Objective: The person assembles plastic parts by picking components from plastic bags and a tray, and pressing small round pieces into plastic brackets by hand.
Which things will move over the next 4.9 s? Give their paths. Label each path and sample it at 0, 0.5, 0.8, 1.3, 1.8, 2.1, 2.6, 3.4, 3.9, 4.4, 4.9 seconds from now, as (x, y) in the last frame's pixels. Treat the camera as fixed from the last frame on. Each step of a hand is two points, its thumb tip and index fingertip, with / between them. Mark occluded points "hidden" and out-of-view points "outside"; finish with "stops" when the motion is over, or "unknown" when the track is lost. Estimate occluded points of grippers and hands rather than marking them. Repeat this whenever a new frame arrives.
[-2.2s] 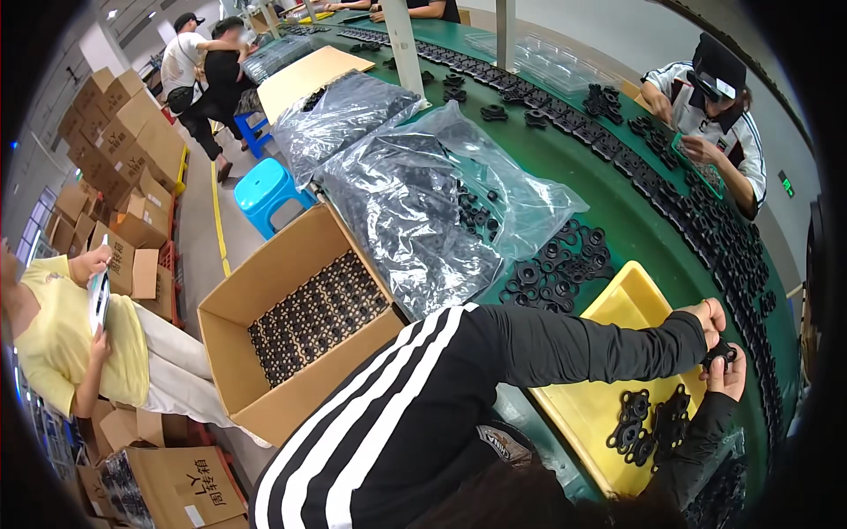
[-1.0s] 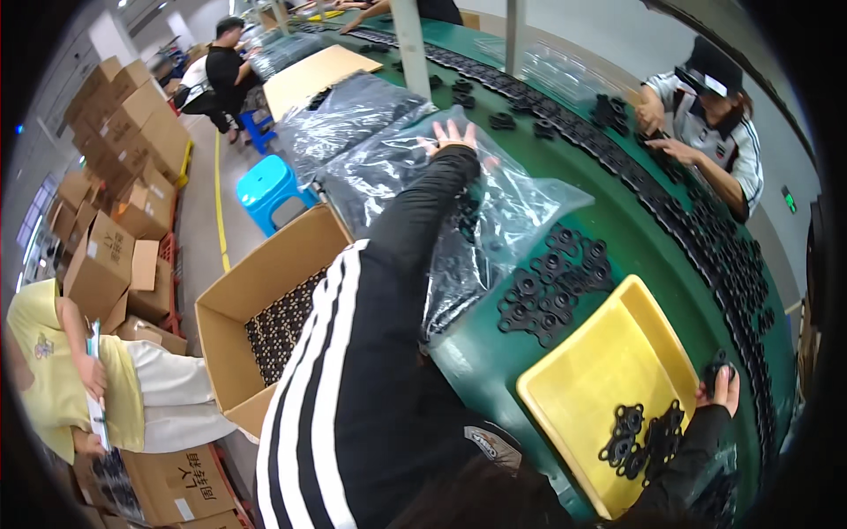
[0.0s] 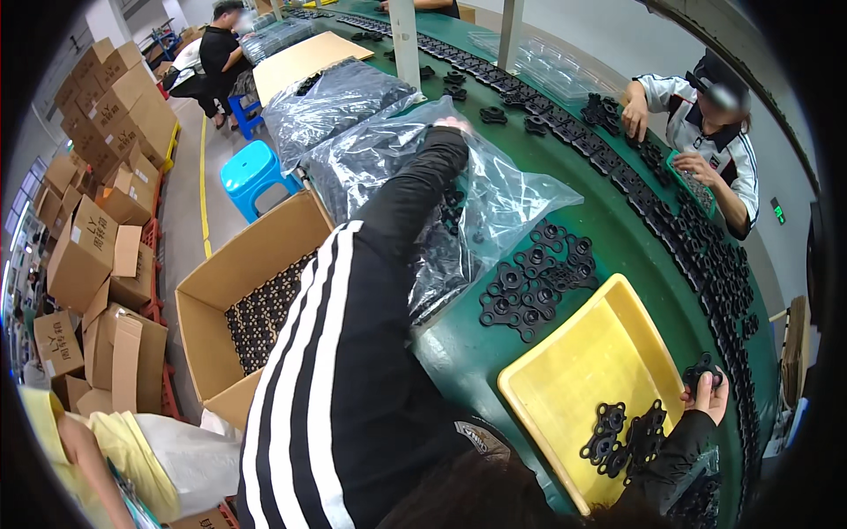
black four-lobed plastic bracket assembly: (701, 376) (704, 381) (696, 380) (694, 368) (680, 360) (677, 365) (681, 368) (681, 367) (683, 367) (700, 378) (651, 438)
handful of small black round pieces: hidden (449, 172) (451, 143) (669, 342) (654, 339) (655, 344) (654, 356) (654, 356) (650, 347) (647, 338) (649, 329)
left hand: (463, 134)/(466, 138) (447, 152)/(454, 150) (450, 127)/(459, 133) (687, 326)/(691, 321) (672, 332)/(678, 326) (677, 337)/(681, 332) (680, 347)/(683, 344) (681, 349)/(685, 344) (683, 347)/(684, 340) (671, 331)/(672, 330) (662, 321)/(664, 317)
right hand: (710, 374)/(715, 366) (721, 370)/(708, 361) (710, 371)/(703, 361) (705, 367)/(705, 355) (687, 365)/(691, 349) (684, 372)/(691, 351) (687, 377)/(694, 352) (687, 376)/(696, 352) (680, 376)/(695, 352) (693, 393)/(712, 377) (651, 448)/(667, 430)

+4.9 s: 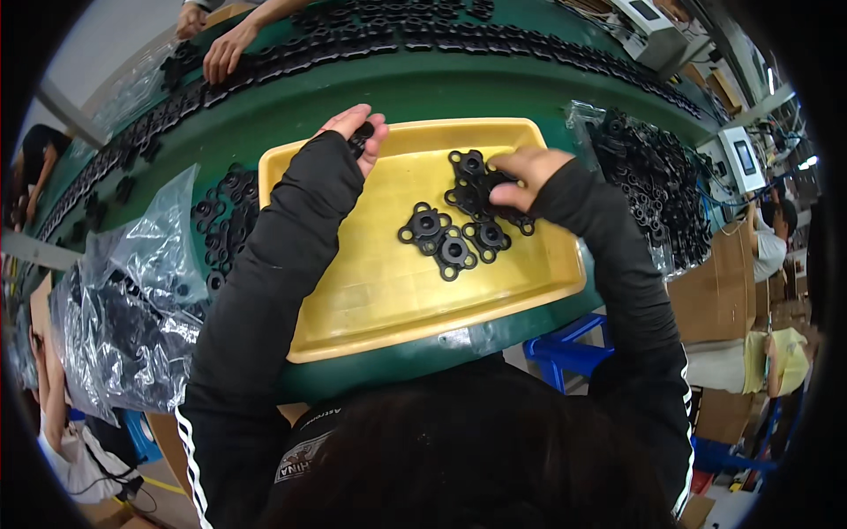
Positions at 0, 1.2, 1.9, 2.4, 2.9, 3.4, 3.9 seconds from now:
black four-lobed plastic bracket assembly: (500, 184) (426, 114) (432, 125) (433, 126) (433, 128) (460, 99) (463, 105)
handful of small black round pieces: (360, 138) (384, 147) (376, 142) (378, 134) (376, 136) (384, 151) (391, 165)
left hand: (357, 118)/(362, 111) (390, 118)/(395, 114) (382, 122)/(386, 106) (406, 126)/(407, 117) (404, 127)/(403, 114) (392, 135)/(397, 136) (398, 138)/(406, 132)
right hand: (512, 190)/(505, 161) (421, 110)/(435, 81) (440, 120)/(428, 101) (446, 122)/(435, 110) (435, 128)/(436, 113) (478, 86)/(461, 95) (473, 89)/(456, 96)

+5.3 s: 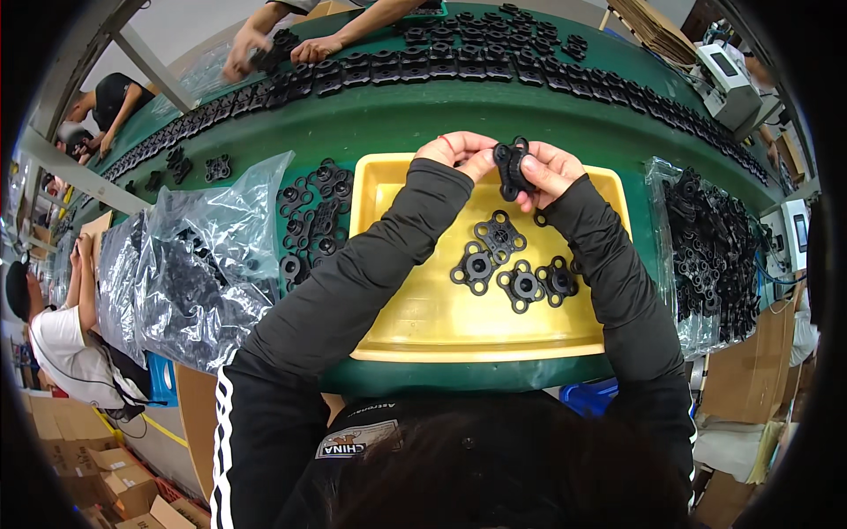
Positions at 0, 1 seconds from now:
left hand: (487, 154)/(491, 146) (485, 155)/(475, 139)

